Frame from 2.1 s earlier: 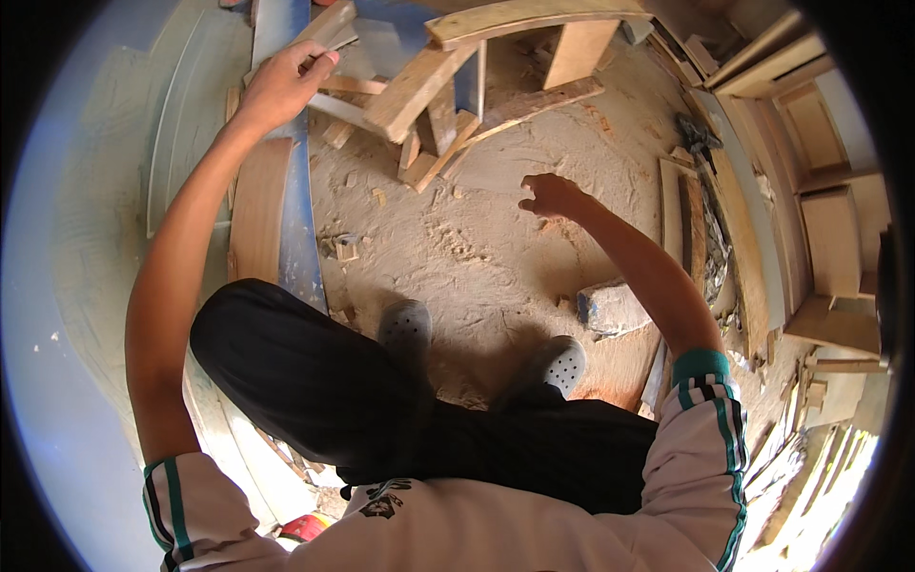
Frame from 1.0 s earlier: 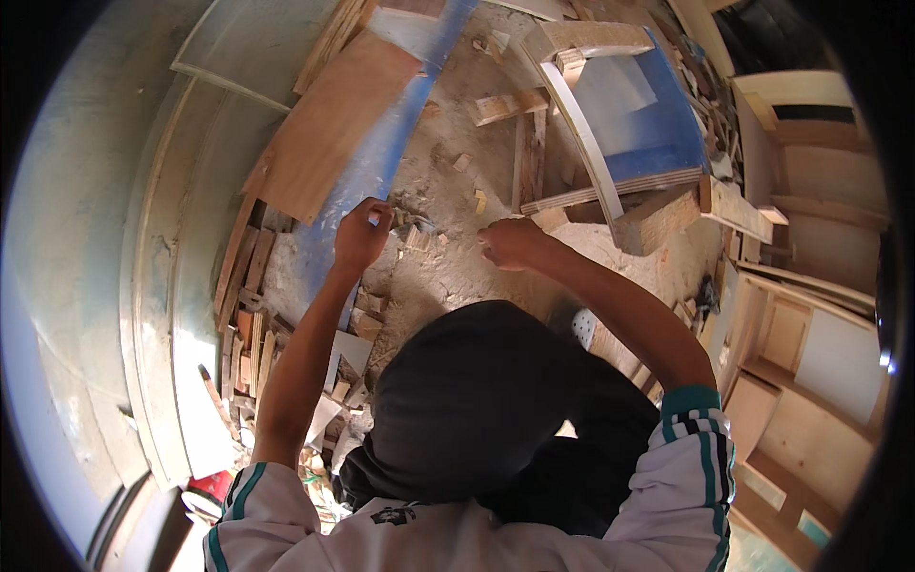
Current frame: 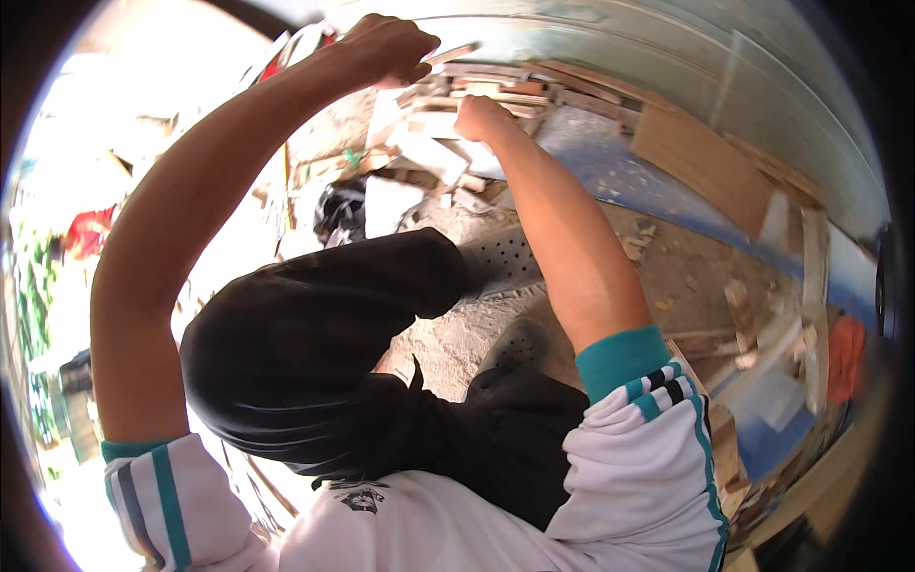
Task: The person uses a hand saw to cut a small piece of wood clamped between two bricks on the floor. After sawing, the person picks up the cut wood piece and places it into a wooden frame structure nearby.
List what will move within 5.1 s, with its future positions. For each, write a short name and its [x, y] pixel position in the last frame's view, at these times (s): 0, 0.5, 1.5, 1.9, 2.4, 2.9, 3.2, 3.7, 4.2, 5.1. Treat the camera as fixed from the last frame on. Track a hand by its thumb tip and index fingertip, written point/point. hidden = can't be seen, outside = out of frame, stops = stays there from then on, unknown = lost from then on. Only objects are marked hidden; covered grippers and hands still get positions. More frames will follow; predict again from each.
black plastic bag: [340, 212] [340, 212] [345, 211] [349, 214] [354, 213] [350, 212] [349, 213] [346, 217] [327, 233] hidden
small metal nail: hidden hidden hidden hidden hidden hidden hidden hidden [352, 168] [632, 379]
left hand: [426, 66]/[421, 51] [330, 164]/[323, 157] [340, 234]/[331, 228] [350, 228]/[347, 219] [358, 222]/[357, 219] [362, 225]/[361, 221] [357, 220]/[353, 216] [342, 217]/[349, 217] [346, 164]/[354, 167] [801, 170]/[786, 173]
right hand: [466, 123]/[466, 119] [422, 166]/[426, 166] [370, 254]/[368, 247] [383, 266]/[379, 262] [387, 265]/[382, 262] [378, 268]/[380, 260] [379, 265]/[381, 258] [378, 258]/[381, 253] [358, 177]/[364, 166] [811, 165]/[810, 152]

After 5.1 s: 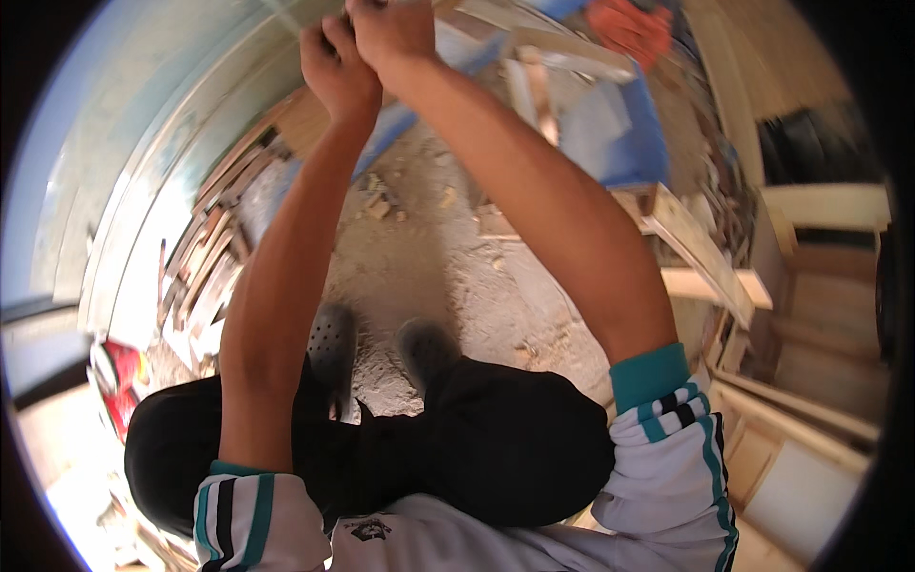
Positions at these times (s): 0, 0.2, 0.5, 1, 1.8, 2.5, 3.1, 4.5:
small metal nail: [438, 294] [539, 249] [662, 196] [624, 214] [610, 204] [611, 206] [615, 206] [610, 228]
left hand: [342, 18]/[349, 33] outside [640, 169]/[637, 156] [616, 194]/[628, 168] [622, 201]/[601, 171] [623, 217]/[598, 174] [629, 221]/[601, 181] [625, 223]/[602, 182]
right hand: [354, 1]/outside outside [676, 190]/[675, 180] [626, 227]/[630, 211] [603, 211]/[608, 208] [606, 212]/[609, 213] [606, 212]/[610, 213] [605, 229]/[608, 224]

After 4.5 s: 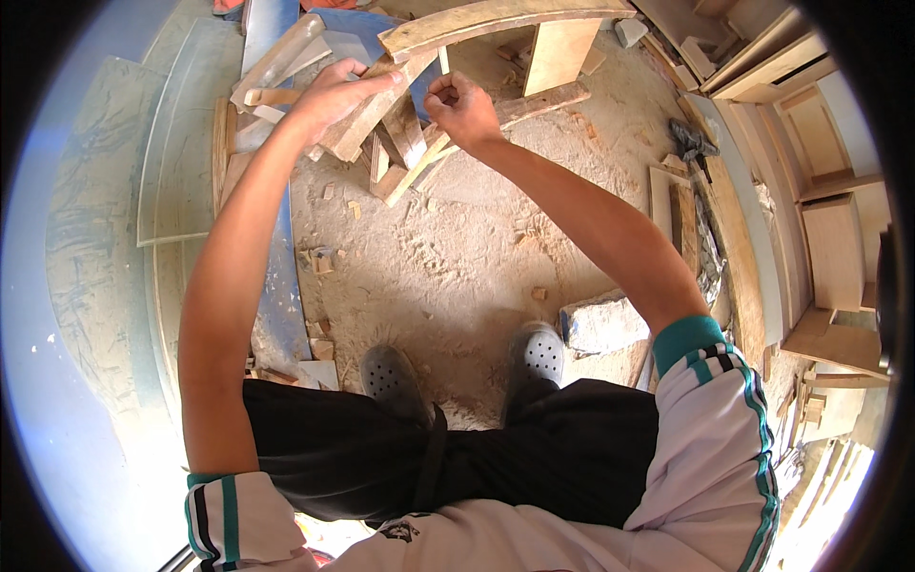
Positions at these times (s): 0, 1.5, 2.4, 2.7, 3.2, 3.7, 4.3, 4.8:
small metal nail: [433, 94] [423, 141] hidden hidden hidden [454, 157] [450, 154] [418, 162]
left hand: [404, 81]/[375, 85] [394, 107]/[360, 69] [383, 120]/[354, 80] [383, 121]/[353, 79] [390, 118]/[362, 78] [415, 109]/[383, 69] [412, 93]/[366, 68] [400, 199]/[383, 184]
right hand: [429, 100]/[432, 94] [418, 164]/[425, 132] [398, 178]/[415, 150] [401, 181]/[416, 151] [417, 176]/[427, 139] [448, 157]/[453, 153] [445, 157]/[452, 152] [416, 181]/[419, 159]

